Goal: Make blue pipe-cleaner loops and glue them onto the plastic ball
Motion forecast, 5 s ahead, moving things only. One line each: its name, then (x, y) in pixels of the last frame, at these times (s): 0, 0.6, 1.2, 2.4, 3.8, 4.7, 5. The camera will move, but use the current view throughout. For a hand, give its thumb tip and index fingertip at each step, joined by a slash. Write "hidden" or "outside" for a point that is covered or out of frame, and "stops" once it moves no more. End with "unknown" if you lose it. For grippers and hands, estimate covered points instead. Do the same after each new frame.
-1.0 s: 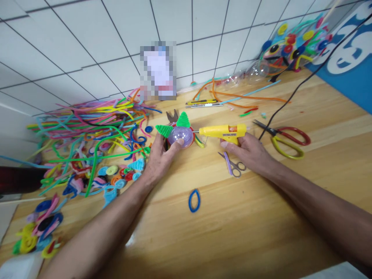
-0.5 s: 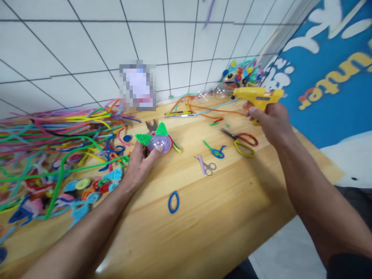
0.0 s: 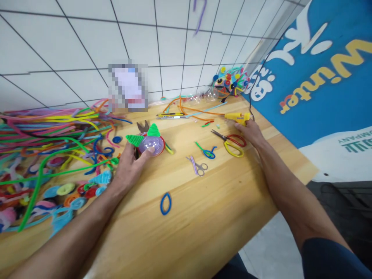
blue pipe-cleaner loop: (209, 154) (208, 156) (208, 158) (195, 170) (160, 147) (157, 144) (157, 143)
short green pipe-cleaner piece: (202, 149) (202, 149) (202, 149) (193, 173) (197, 171) stops
right hand: (234, 124)/(236, 123) (207, 159)/(206, 158) (209, 157)/(211, 157) (197, 171)/(195, 165) (165, 147)/(171, 143) (162, 143)/(166, 140) (161, 142)/(165, 140)

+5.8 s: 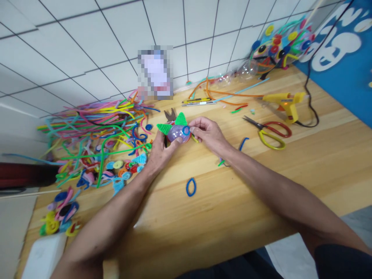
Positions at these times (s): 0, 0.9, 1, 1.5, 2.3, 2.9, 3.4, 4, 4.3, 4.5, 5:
blue pipe-cleaner loop: (186, 131) (183, 132) (183, 132) (183, 134) (180, 133) (178, 136) stops
left hand: (182, 137)/(176, 125) (181, 137)/(175, 125) (180, 136)/(175, 125) (180, 136)/(173, 123) (172, 136)/(165, 115) (171, 141)/(163, 114) (171, 140)/(165, 116) (172, 141)/(167, 113) (173, 139)/(165, 111) (173, 138)/(167, 111) (173, 140)/(163, 110)

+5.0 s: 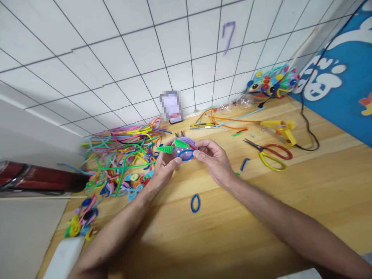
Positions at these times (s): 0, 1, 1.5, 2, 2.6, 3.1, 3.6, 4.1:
left hand: (181, 158)/(175, 135) (182, 158)/(176, 136) (183, 157)/(177, 137) (182, 157)/(178, 142) (183, 157)/(179, 141) (184, 159)/(178, 139) (185, 159)/(182, 139) (187, 158)/(182, 141)

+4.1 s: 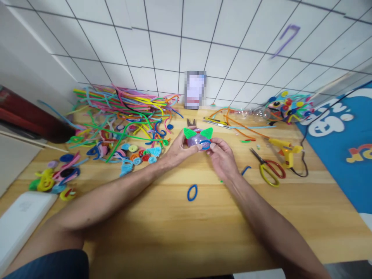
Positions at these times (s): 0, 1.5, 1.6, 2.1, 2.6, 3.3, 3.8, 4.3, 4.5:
left hand: (204, 147)/(198, 128) (202, 145)/(199, 136) (202, 145)/(198, 136) stops

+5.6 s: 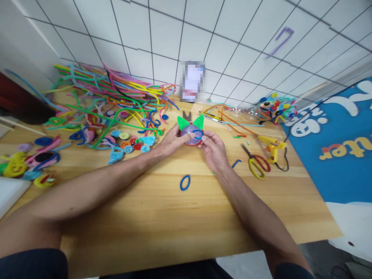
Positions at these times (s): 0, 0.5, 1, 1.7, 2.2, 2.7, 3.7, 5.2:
right hand: (201, 137)/(204, 134) (200, 137)/(203, 134) (201, 136)/(204, 134) (201, 137)/(204, 135) (204, 138)/(205, 134) (199, 141)/(199, 135) (198, 143)/(197, 138) (197, 143)/(195, 138)

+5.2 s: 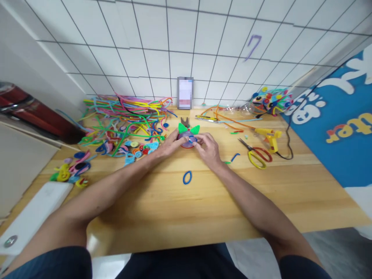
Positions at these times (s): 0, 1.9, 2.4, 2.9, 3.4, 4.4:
yellow hot glue gun: (270, 136) (270, 136) (269, 135) (270, 129) (228, 126) (218, 130)
right hand: (194, 142)/(192, 138) (207, 135)/(206, 135) (270, 144)/(279, 145) (265, 138)/(268, 139) (215, 132)/(226, 132) (216, 135)/(221, 132)

